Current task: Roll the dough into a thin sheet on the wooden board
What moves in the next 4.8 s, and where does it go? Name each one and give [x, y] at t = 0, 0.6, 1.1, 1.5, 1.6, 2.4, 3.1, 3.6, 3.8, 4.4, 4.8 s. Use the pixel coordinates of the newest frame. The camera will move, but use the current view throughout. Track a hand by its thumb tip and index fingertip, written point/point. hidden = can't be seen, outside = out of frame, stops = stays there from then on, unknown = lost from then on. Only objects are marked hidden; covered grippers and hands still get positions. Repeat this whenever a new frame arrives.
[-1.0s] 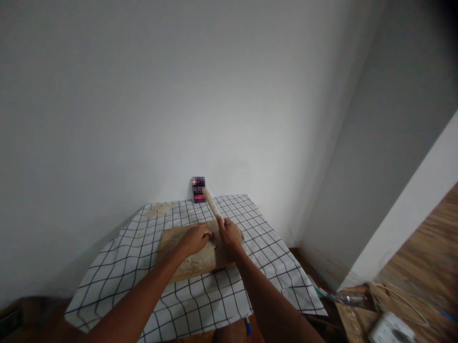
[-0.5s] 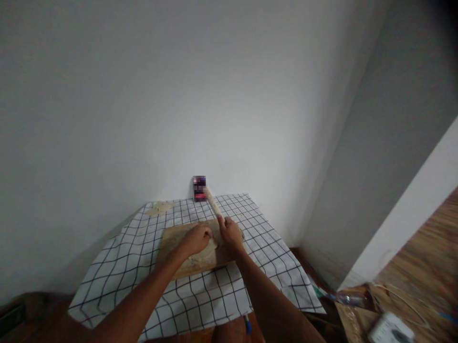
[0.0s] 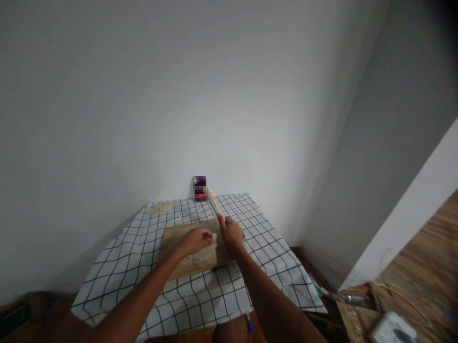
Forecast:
wooden rolling pin: [218, 210] [217, 211] [213, 214] [209, 249] [209, 248] [212, 246] [214, 251] [210, 236] [213, 243] [212, 236] [214, 237]
left hand: [214, 241]/[212, 243] [211, 237]/[215, 237] [185, 227]/[192, 226] [198, 251]/[202, 239] [198, 251]/[202, 239] unknown
right hand: [220, 215]/[221, 225] [220, 215]/[221, 226] [218, 217]/[219, 231] [220, 235]/[230, 246] [220, 234]/[228, 243] [221, 226]/[218, 221] [228, 235]/[222, 229] [217, 218]/[217, 220] [221, 222]/[220, 222] [223, 219]/[223, 223] [225, 224]/[223, 224]

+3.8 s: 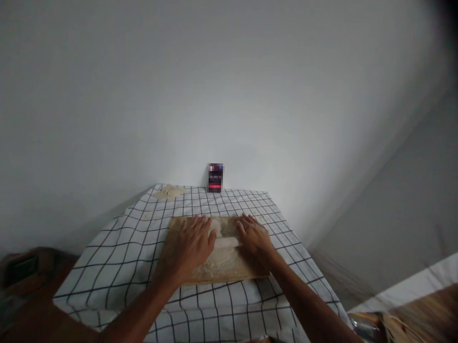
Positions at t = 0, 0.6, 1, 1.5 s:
wooden rolling pin: [224, 243] [223, 234] [226, 236] [226, 229]
left hand: [212, 227]/[214, 217] [211, 220]/[213, 210] [213, 223]/[214, 213] [214, 212]/[214, 206]

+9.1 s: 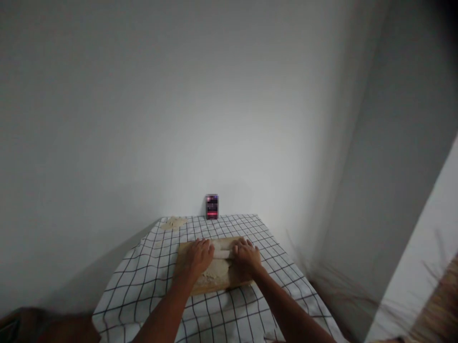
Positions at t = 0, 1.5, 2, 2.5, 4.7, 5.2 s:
wooden rolling pin: [222, 254] [216, 250] [214, 251] [216, 259] [217, 245] [218, 259]
left hand: [210, 250]/[216, 247] [204, 234]/[204, 234] unknown
right hand: [236, 247]/[234, 247] [226, 233]/[227, 234] [226, 235]/[228, 237] [230, 255]/[226, 255] [228, 232]/[229, 234] [231, 254]/[230, 254]

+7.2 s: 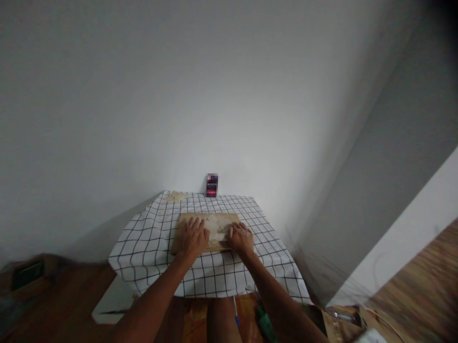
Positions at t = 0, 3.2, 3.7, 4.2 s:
right hand: [232, 228]/[230, 231] [229, 223]/[226, 226] [226, 216]/[224, 218] [230, 227]/[227, 230]

